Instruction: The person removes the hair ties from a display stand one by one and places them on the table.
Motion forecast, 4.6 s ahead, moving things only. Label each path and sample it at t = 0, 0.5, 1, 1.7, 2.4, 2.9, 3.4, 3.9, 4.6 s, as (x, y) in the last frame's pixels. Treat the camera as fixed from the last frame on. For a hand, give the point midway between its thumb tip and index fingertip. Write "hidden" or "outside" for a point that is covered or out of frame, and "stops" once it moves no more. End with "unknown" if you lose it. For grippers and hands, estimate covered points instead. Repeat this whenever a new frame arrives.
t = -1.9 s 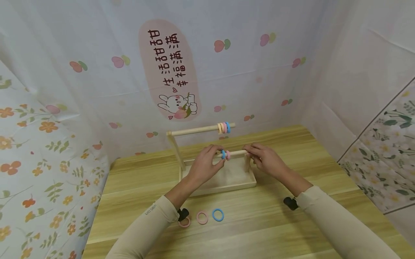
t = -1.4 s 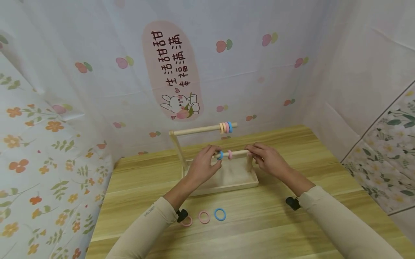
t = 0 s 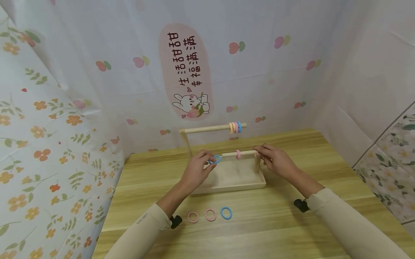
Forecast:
blue hair tie: (216, 160) (218, 169) (223, 180) (233, 192) (238, 202) (241, 208) (241, 210) stops
left hand: (218, 165) (220, 174) (224, 184) (234, 194) (241, 203) (243, 210) (243, 212) stops

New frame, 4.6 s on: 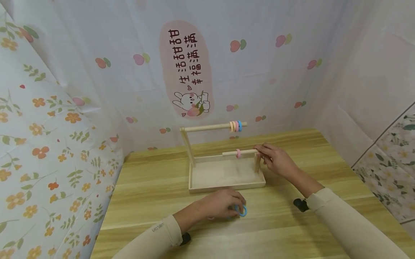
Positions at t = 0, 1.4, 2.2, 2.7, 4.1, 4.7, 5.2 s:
pink hair tie: (239, 153) (239, 153) (239, 153) (239, 153) (235, 153) (227, 154) (221, 154)
left hand: (244, 214) (228, 165) (229, 154) (237, 154) (239, 153) (232, 153) (224, 155)

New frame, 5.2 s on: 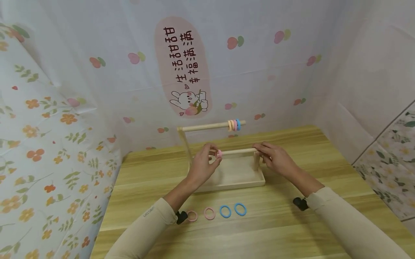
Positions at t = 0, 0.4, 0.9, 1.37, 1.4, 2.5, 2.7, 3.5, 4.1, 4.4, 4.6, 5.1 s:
pink hair tie: (219, 154) (216, 156) (215, 166) (222, 174) (223, 175) (247, 195) (250, 199) (253, 206) stops
left hand: (222, 154) (219, 161) (219, 169) (226, 180) (226, 181) (247, 198) (250, 202) (254, 205) (255, 203) (251, 199) (246, 192) (215, 167)

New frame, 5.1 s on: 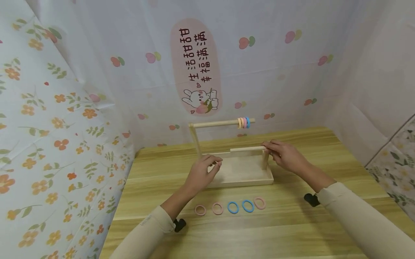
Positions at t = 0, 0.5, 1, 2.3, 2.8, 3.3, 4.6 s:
blue hair tie: (248, 122) (248, 122) (248, 122) (253, 120) (262, 121) (268, 129) (241, 166)
left hand: (224, 163) (193, 139) (192, 123) (197, 122) stops
right hand: (268, 149) (267, 149) (263, 137) (253, 120) (263, 121) (269, 130) (240, 169)

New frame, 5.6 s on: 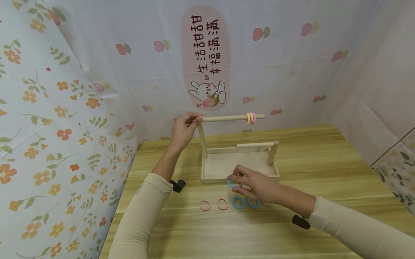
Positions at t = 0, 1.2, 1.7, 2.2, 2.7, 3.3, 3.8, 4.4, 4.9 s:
blue hair tie: (232, 184) (214, 212) (209, 221) (208, 227) stops
right hand: (232, 187) (218, 217) (213, 226) (212, 232) (208, 231) (222, 189) (236, 152) (254, 124) (256, 119)

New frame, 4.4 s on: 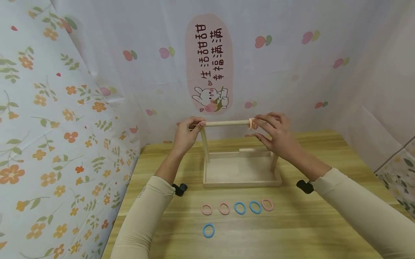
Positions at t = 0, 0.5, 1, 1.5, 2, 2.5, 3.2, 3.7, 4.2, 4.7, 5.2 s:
pink hair tie: (255, 124) (256, 123) (259, 123) (266, 124) (270, 125) (269, 127) (262, 137) (254, 150) (247, 164) (241, 179) (234, 202)
right hand: (256, 128) (258, 124) (260, 122) (267, 123) (271, 124) (269, 126) (263, 138) (255, 151) (247, 168) (241, 185) (236, 209)

